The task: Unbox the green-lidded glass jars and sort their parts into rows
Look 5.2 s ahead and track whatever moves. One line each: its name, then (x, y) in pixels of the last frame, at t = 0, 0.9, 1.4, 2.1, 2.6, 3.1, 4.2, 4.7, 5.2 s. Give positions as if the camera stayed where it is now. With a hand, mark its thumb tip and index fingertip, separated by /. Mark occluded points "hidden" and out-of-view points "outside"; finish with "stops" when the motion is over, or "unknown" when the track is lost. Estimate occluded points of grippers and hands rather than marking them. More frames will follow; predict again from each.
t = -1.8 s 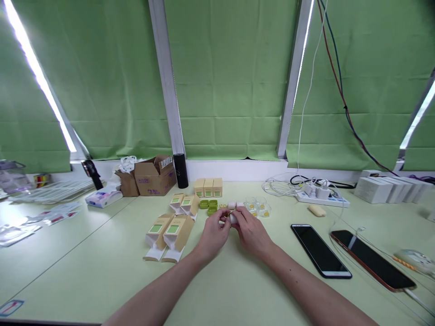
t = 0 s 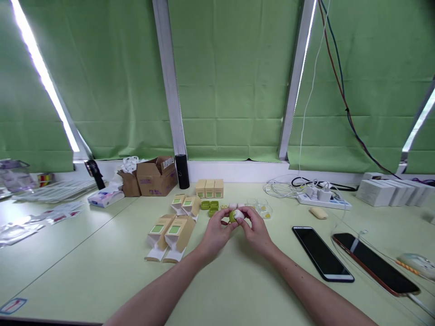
green translucent hinged case: (232, 216) (230, 214) (229, 213) (227, 211) (217, 206) (217, 205) (218, 206) (221, 207) (224, 206)
small white rounded container: (239, 216) (255, 205) (253, 205) (252, 209) (241, 209) (232, 210) stops
left hand: (238, 221)/(235, 210) (232, 218)/(229, 208) (231, 216)/(227, 207) (229, 215)/(224, 206) (221, 208)/(214, 199) (220, 208)/(214, 200) (222, 209)/(216, 201) (226, 211)/(218, 204) (227, 209)/(222, 206)
right hand: (239, 217)/(237, 212) (259, 202)/(253, 204) (258, 203)/(253, 203) (248, 212)/(253, 200) (244, 212)/(241, 202) (237, 214)/(231, 210) (239, 216)/(233, 205) (242, 219)/(236, 210) (240, 220)/(238, 208)

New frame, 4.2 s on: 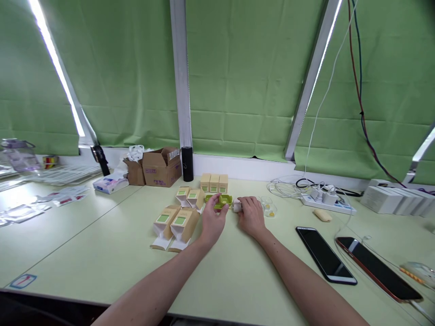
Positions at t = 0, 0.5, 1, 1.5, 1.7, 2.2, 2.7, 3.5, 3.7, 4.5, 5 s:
green translucent hinged case: (224, 200) (227, 201) (230, 201) (239, 207) (240, 208) (242, 209) (244, 210) (243, 211) (242, 212) stops
left hand: (228, 204)/(222, 195) (232, 205)/(225, 199) (235, 203)/(228, 200) (239, 205)/(242, 210) (240, 206)/(245, 212) (240, 208)/(235, 203) (238, 211)/(237, 204) (237, 211)/(237, 210) (236, 212)/(236, 212) stops
right hand: (243, 212)/(237, 201) (247, 215)/(242, 205) (245, 215)/(245, 203) (242, 217)/(243, 203) (243, 216)/(243, 203) (242, 216)/(245, 204) (242, 216)/(244, 204) (242, 219)/(241, 205) (241, 220)/(240, 205) stops

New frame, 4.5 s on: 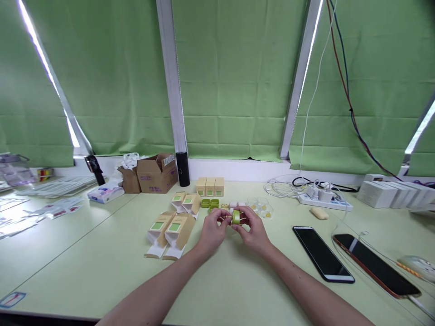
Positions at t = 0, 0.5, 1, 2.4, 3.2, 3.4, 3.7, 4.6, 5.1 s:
left hand: (229, 217)/(231, 218) (229, 217)/(231, 219) (231, 218)/(230, 220) (233, 222)/(234, 207) (235, 224)/(238, 211) (234, 224)/(238, 211) (235, 225)/(238, 212) (234, 223)/(236, 210) (233, 222)/(236, 210)
right hand: (235, 225)/(233, 211) (235, 226)/(233, 211) (235, 226)/(233, 212) (240, 223)/(235, 207) (242, 219)/(235, 218) (242, 218)/(235, 219) (243, 218)/(237, 220) stops

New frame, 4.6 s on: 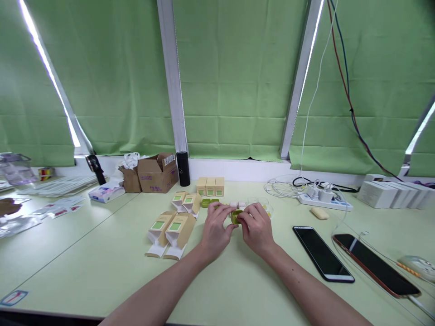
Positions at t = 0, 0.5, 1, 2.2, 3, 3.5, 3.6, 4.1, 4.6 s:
green translucent hinged case: (236, 216) (236, 216) (235, 215) (231, 212) (208, 196) (208, 197) (207, 197) (208, 197) (210, 194)
small yellow ring: hidden hidden (236, 217) (235, 216) (225, 210) (224, 210) stops
left hand: (234, 223)/(237, 210) (233, 221)/(236, 209) (233, 221)/(236, 209) (228, 218)/(230, 206) (209, 197)/(206, 193) (209, 197)/(206, 194) (209, 197)/(206, 194) (209, 197)/(206, 195) (210, 196)/(209, 199)
right hand: (243, 216)/(239, 220) (243, 216)/(239, 221) (242, 216)/(239, 221) (240, 217)/(237, 222) (231, 211)/(227, 214) (225, 209)/(223, 211) (225, 209)/(223, 211) (228, 211)/(227, 209) (228, 212)/(225, 207)

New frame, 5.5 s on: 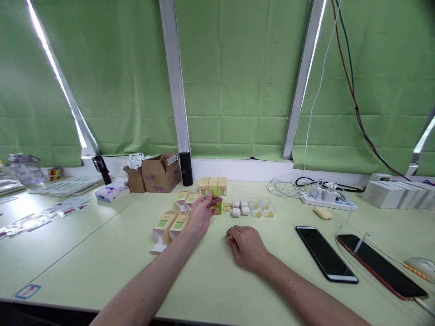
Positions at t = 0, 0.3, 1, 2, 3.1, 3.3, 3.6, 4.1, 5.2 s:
green translucent hinged case: (215, 194) (209, 196) (208, 202) stops
small tan carton with green label: (222, 187) (222, 187) (222, 187) (222, 187) (223, 188) (223, 187) (224, 187) (227, 183) (234, 225)
left hand: (213, 193)/(215, 198) (208, 196)/(208, 200) (203, 211)/(204, 215) (202, 204)/(205, 206) (218, 190)/(221, 184) (218, 192)/(221, 187) (218, 192)/(223, 186) (224, 184)/(227, 178) (227, 225)/(229, 209)
right hand: (233, 242)/(229, 240) (233, 242)/(228, 240) (232, 242)/(229, 241) (232, 242)/(229, 241) (235, 240)/(231, 240) (235, 240)/(231, 238) (235, 240)/(232, 236) (238, 233)/(236, 230) (245, 230)/(244, 224)

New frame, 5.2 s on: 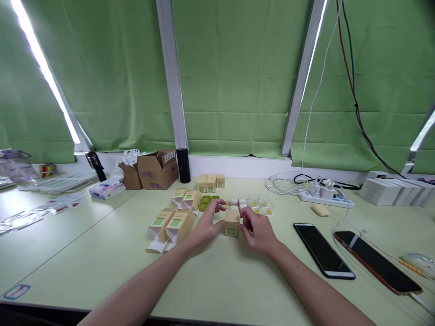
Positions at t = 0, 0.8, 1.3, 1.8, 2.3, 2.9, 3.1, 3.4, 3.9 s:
small tan carton with green label: (232, 223) (232, 223) (234, 223) (234, 222) (234, 216) stops
left hand: (225, 222)/(226, 206) (222, 216)/(225, 209) (226, 225)/(227, 208) (233, 230)/(229, 213) (235, 227)/(229, 212) (225, 220)/(231, 216) (224, 221)/(231, 216) (226, 221)/(232, 212) (224, 223)/(230, 208)
right hand: (243, 227)/(241, 221) (246, 219)/(243, 211) (247, 216)/(243, 210) (248, 221)/(243, 215) (249, 215)/(245, 208) (237, 224)/(240, 209) (237, 224)/(240, 209) (238, 222)/(241, 209) (242, 216)/(241, 208)

